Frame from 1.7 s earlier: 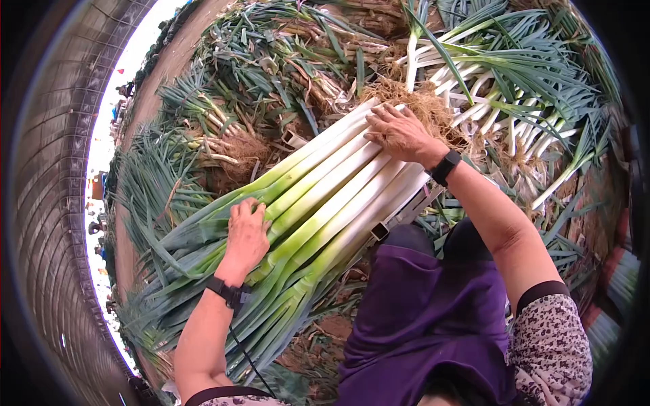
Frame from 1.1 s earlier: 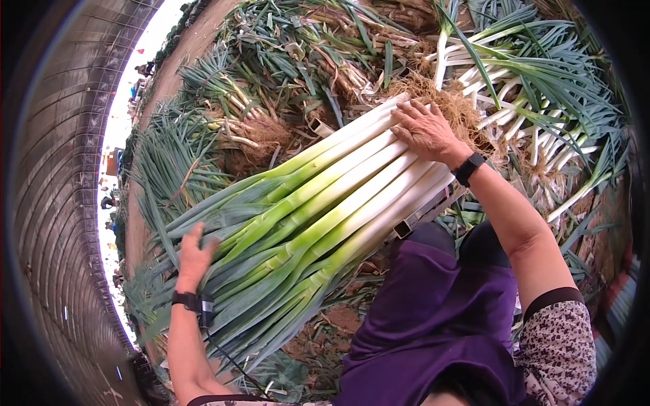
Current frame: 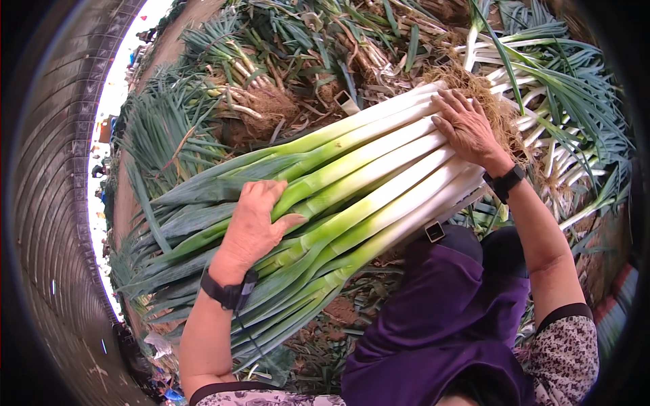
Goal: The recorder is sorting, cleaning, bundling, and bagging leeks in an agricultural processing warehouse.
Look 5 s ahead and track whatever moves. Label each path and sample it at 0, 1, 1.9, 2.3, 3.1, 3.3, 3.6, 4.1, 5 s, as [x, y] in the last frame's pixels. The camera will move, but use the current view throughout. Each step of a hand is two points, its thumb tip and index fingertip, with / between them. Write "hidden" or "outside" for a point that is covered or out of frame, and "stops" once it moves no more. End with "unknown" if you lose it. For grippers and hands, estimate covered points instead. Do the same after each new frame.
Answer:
long trimmed leek: [589, 210] [593, 212] [598, 255] [561, 310] [594, 249] [589, 209] [567, 205] stops
left hand: [297, 214]/[284, 186] [518, 284]/[524, 268] [530, 261]/[526, 249] [589, 310]/[582, 280] [536, 302]/[551, 214] [352, 202]/[310, 131] [345, 243]/[317, 165] [354, 229]/[322, 162] [350, 226]/[313, 157]

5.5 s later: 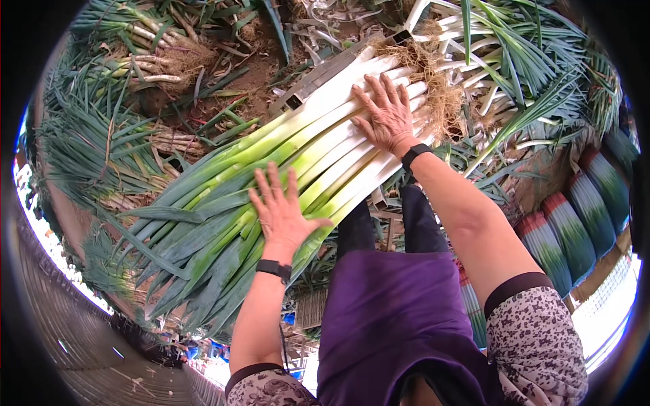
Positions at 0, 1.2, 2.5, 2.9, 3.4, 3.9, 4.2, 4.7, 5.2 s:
long trimmed leek: [491, 147] [491, 147] [491, 147] [491, 147] [491, 147] [491, 144] [484, 140] [511, 113] [511, 113]
left hand: [327, 216]/[284, 162] [258, 186]/[220, 158] [308, 193]/[270, 143] [295, 190]/[263, 140] [384, 237]/[381, 213] [413, 231]/[405, 223] [423, 222]/[413, 219] [422, 213]/[410, 216] [428, 218]/[417, 218]
right hand: [352, 117]/[355, 86] [355, 120]/[356, 86] [370, 138]/[379, 106] [391, 165]/[405, 143] [422, 261]/[419, 262] [446, 186]/[447, 185] [438, 177]/[437, 178] [431, 218]/[427, 219] [438, 230]/[438, 229]

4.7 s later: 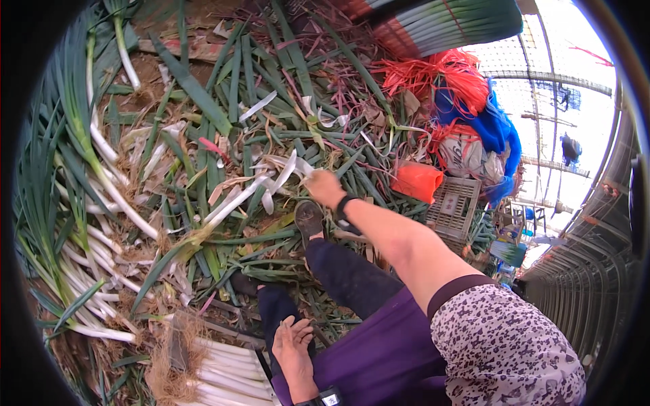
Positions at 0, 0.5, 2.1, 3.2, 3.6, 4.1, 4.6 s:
faded pink tie string: hidden hidden [376, 167] [362, 107] [407, 69] [369, 46] [430, 116]
tangle of faded pink strips: hidden [344, 127] [382, 152] [457, 66] [477, 62] [461, 91] hidden
left hand: [280, 324]/[293, 320] [287, 302]/[296, 300] [375, 177]/[368, 180] [348, 93]/[357, 103] [415, 65]/[420, 86] [374, 41]/[376, 50] [439, 121]/[441, 134]
right hand: [307, 183]/[311, 182] [327, 143]/[325, 141] [367, 134]/[363, 141] [460, 68]/[457, 73] [483, 66]/[482, 75] [462, 85]/[458, 89] [427, 85]/[418, 102]

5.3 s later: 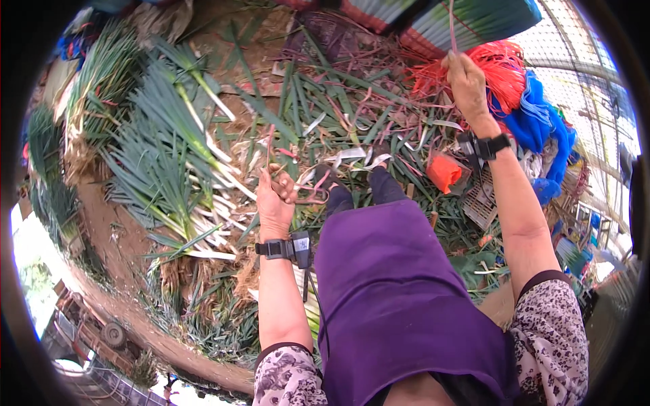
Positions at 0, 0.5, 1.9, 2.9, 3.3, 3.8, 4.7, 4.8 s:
faded pink tie string: [270, 162] [279, 199] [366, 172] [335, 183] [326, 188] [320, 199] [311, 228] [313, 229]
left hand: [260, 169]/[277, 169] [233, 198]/[242, 203] [301, 139]/[312, 139] [331, 187]/[342, 197] [325, 184]/[336, 186] [326, 191]/[332, 189] [330, 270]/[328, 257] [314, 243]/[314, 229]
right hand: [449, 57]/[442, 68] [296, 201]/[300, 211] [405, 187]/[409, 196] [356, 192]/[347, 191] [332, 181]/[335, 185] [325, 220]/[329, 218] [316, 220]/[327, 219] [314, 213]/[325, 214]

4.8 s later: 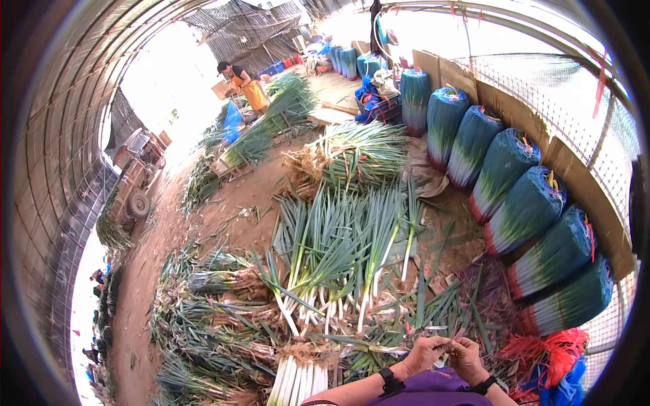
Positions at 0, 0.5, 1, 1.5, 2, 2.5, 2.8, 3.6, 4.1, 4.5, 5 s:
faded pink tie string: [448, 346] [441, 353] [445, 343] [443, 351] [443, 348] [453, 355] [456, 359] [445, 365] [447, 366] [449, 367] [449, 374]
left hand: [451, 347]/[452, 344] [441, 359]/[443, 361] [445, 342]/[445, 347] [440, 349]/[440, 350] [442, 350]/[442, 348] [449, 357]/[451, 357] [452, 359]/[451, 360] [441, 356]/[437, 362] [445, 366]/[443, 372] [443, 373]/[442, 377] [442, 374]/[438, 381]
right hand: [451, 342]/[453, 347] [442, 349]/[441, 348] [449, 346]/[452, 345] [449, 353]/[446, 354] [446, 352]/[444, 355] [459, 358]/[453, 359] [461, 362]/[456, 363] [464, 361]/[460, 371] [468, 343]/[469, 350] [472, 346]/[472, 349] [464, 359]/[461, 369]

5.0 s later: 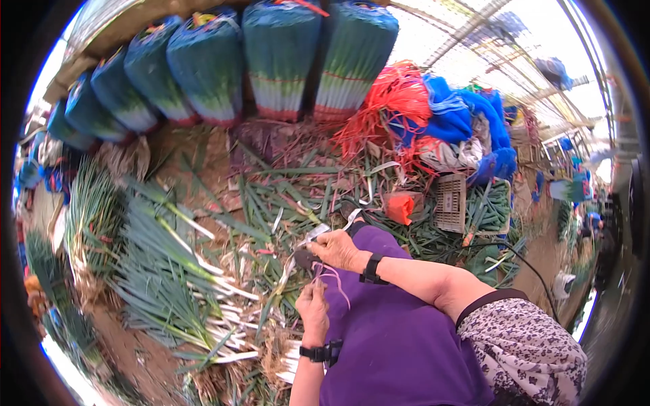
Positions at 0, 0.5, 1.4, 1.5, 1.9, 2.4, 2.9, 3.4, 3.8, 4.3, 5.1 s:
faded pink tie string: [321, 271] [350, 244] [345, 214] [353, 208] [381, 158] [401, 136] [392, 138] [393, 132] [404, 137] [359, 223] [332, 219]
large bundle of red plastic ties: [391, 101] [391, 101] [391, 101] [391, 101] [391, 101] [387, 110] [386, 117] [390, 116] [388, 143] [422, 101] [408, 93]
red plastic tie strand: hidden hidden hidden hidden hidden hidden hidden hidden [413, 138] [395, 209] [345, 227]
left hand: [316, 282]/[324, 287] [339, 265]/[343, 270] [355, 225]/[360, 229] [362, 218]/[366, 222] [388, 161]/[393, 163] [404, 134]/[407, 137] [400, 132]/[401, 136] [400, 130]/[403, 134] [423, 139]/[421, 143] [361, 250]/[362, 250] [353, 242]/[357, 249]
right hand: [310, 248]/[323, 251] [349, 215]/[361, 219] [416, 124]/[415, 126] [418, 121]/[417, 122] [417, 132]/[417, 132] [419, 125]/[420, 123] [411, 137]/[410, 133] [412, 107]/[419, 102] [389, 140]/[390, 136] [434, 77]/[433, 74] [431, 144]/[429, 143]

